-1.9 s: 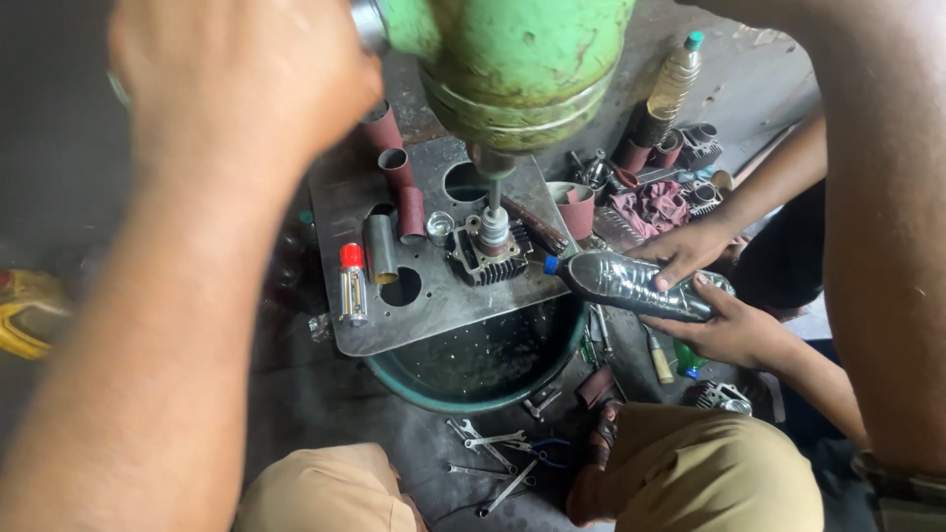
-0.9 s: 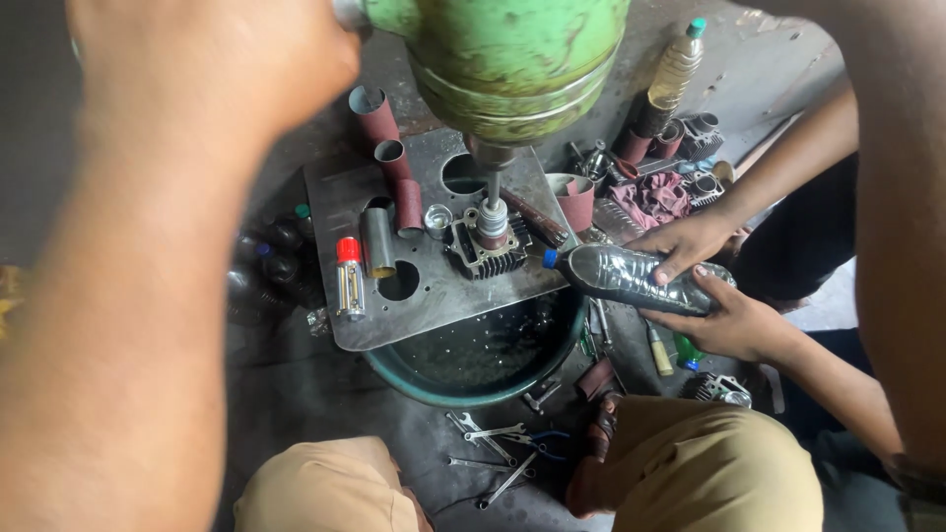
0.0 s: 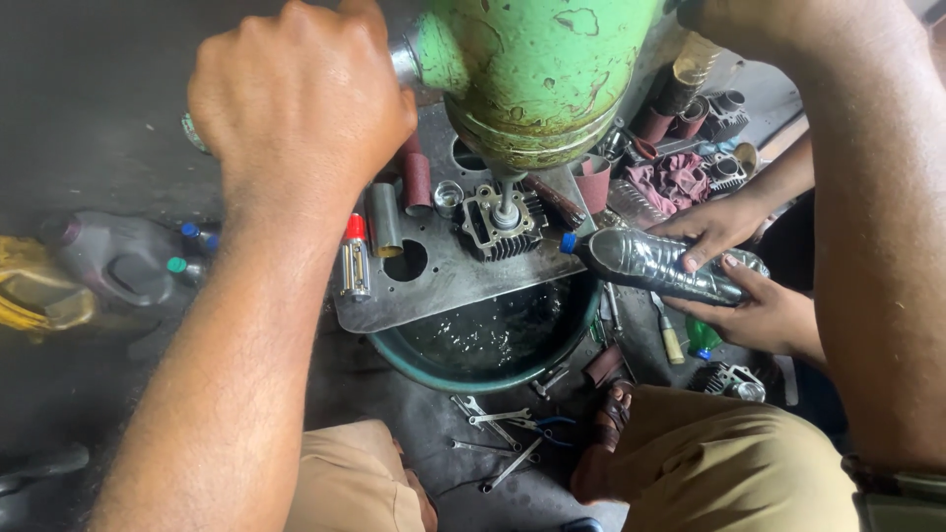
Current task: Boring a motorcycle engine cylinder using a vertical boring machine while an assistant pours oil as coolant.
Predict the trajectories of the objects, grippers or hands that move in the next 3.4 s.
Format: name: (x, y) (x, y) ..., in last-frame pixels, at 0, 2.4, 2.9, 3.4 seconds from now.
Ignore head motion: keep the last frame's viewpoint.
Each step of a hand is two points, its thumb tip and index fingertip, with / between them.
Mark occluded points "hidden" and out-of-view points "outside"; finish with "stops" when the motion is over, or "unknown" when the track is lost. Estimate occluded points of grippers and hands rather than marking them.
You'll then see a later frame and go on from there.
green two-handled boring machine with honing shaft: (532, 71) hidden hidden (541, 31)
right hand: (759, 295)/(696, 290) (530, 235)/(522, 221) (534, 230)/(511, 214) (527, 259)/(520, 245)

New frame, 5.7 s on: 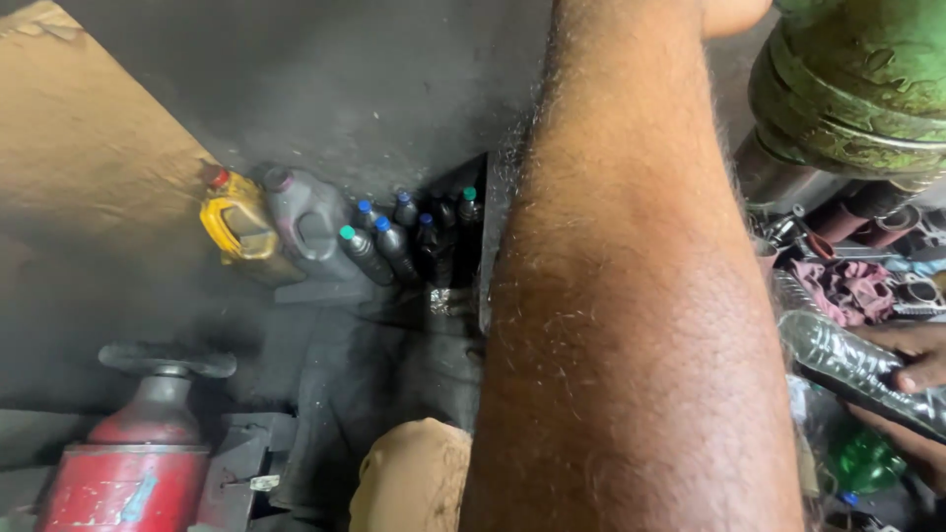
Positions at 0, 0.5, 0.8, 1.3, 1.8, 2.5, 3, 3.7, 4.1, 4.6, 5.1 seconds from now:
green two-handled boring machine with honing shaft: (857, 81) (826, 79) (813, 78) (781, 77) (770, 81) (782, 93) (800, 72) (800, 53) (771, 73) (759, 91) (746, 105)

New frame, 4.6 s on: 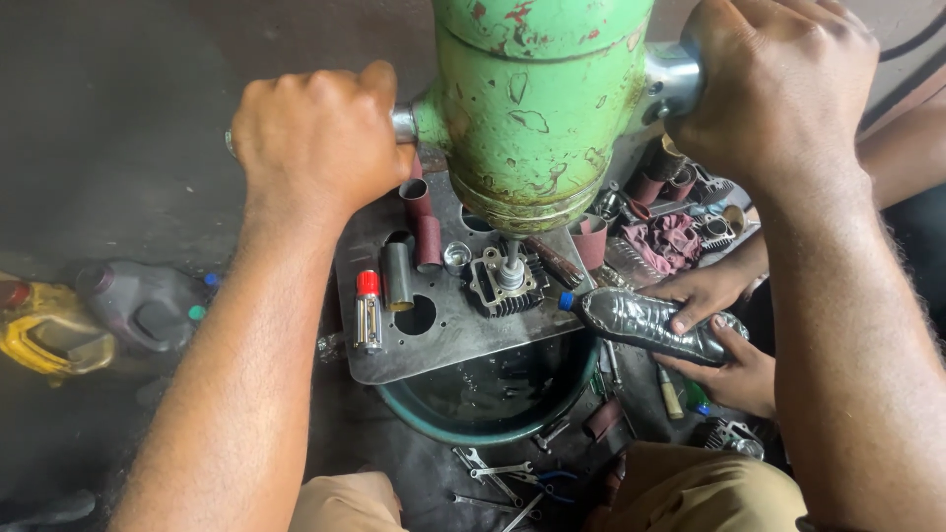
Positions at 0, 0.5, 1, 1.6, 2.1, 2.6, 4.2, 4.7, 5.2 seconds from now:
green two-handled boring machine with honing shaft: (535, 106) (527, 121) (554, 131) (556, 101) (571, 96) (571, 114) (572, 120) (560, 113) (562, 121)
left hand: (401, 145)/(365, 105) (400, 149)/(368, 129) (425, 197)/(413, 187) (405, 161)/(391, 149) (412, 153)/(381, 114) (398, 132)/(375, 78) (431, 165)/(422, 162) (405, 135)/(394, 122) (401, 122)/(385, 75)
right hand: (712, 86)/(716, 58) (712, 113)/(706, 84) (672, 104)/(687, 76) (695, 86)/(705, 26) (731, 77)/(771, 35) (753, 100)/(767, 42) (678, 97)/(701, 55) (712, 71)/(731, 51) unknown

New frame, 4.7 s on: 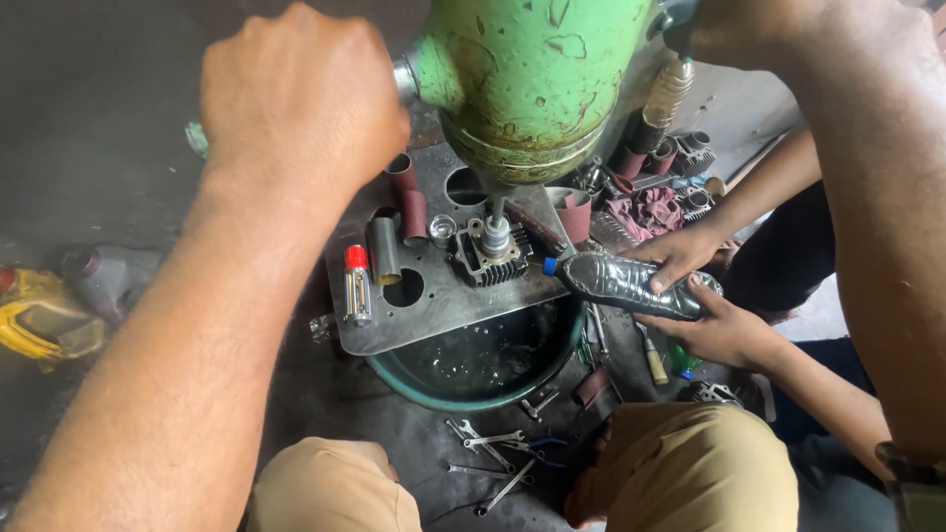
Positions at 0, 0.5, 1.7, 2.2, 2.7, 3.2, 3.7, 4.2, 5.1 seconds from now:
green two-handled boring machine with honing shaft: (529, 77) (529, 83) (536, 95) (525, 74) (523, 75) (498, 93) (506, 104) (515, 76) (484, 80)
left hand: (363, 104)/(351, 91) (358, 91)/(335, 37) (394, 149)/(393, 150) (381, 124)/(367, 110) (370, 100)/(345, 39) (326, 95)/(317, 54) (370, 145)/(348, 119) (377, 135)/(365, 129) (324, 83)/(308, 31)

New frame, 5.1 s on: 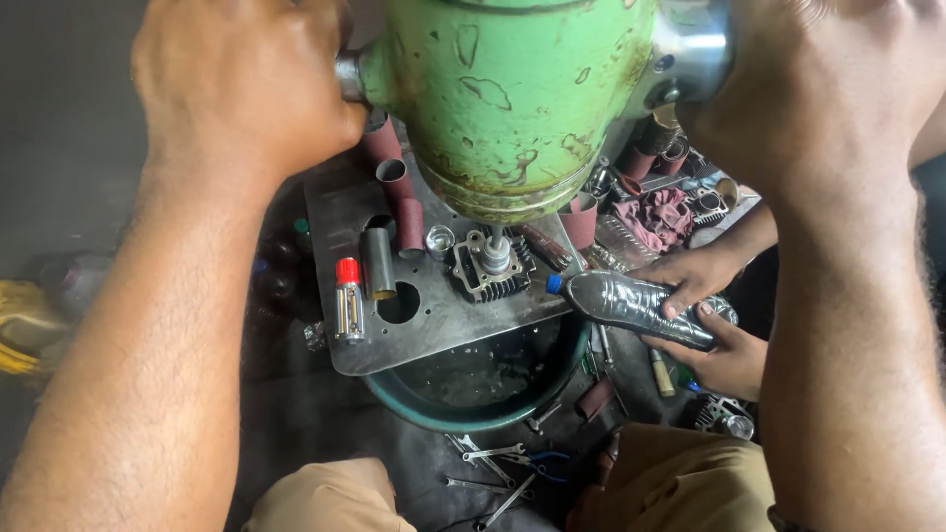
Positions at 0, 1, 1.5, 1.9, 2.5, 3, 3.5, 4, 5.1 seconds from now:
green two-handled boring machine with honing shaft: (514, 96) (549, 93) (534, 85) (546, 89) (526, 103) (540, 104) (518, 80) (526, 79) (538, 92)
left hand: (344, 95)/(329, 41) (408, 160)/(402, 159) (371, 108)/(352, 68) (363, 92)/(346, 53) (367, 122)/(340, 90) (392, 154)/(385, 148) (374, 116)/(353, 95) (373, 117)/(339, 65) (400, 159)/(393, 154)
right hand: (741, 72)/(747, 6) (664, 62)/(685, 32) (705, 39)/(730, 23) unknown

